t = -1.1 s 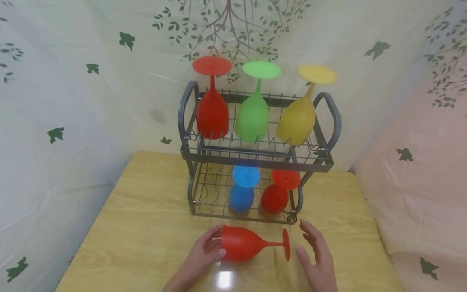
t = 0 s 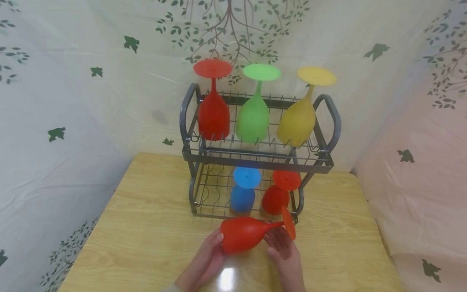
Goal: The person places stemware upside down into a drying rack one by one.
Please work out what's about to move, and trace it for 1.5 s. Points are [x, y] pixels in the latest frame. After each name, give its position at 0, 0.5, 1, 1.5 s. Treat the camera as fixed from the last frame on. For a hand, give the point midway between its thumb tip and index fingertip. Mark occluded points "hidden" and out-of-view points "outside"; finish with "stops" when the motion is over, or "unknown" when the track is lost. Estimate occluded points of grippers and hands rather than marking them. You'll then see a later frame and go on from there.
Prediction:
red plastic wine glass: [250, 232] [247, 232] [229, 215] [216, 197]
left hand: [231, 229] [228, 226] [205, 226] [181, 230]
right hand: [269, 232] [255, 230] [233, 216] [216, 195]

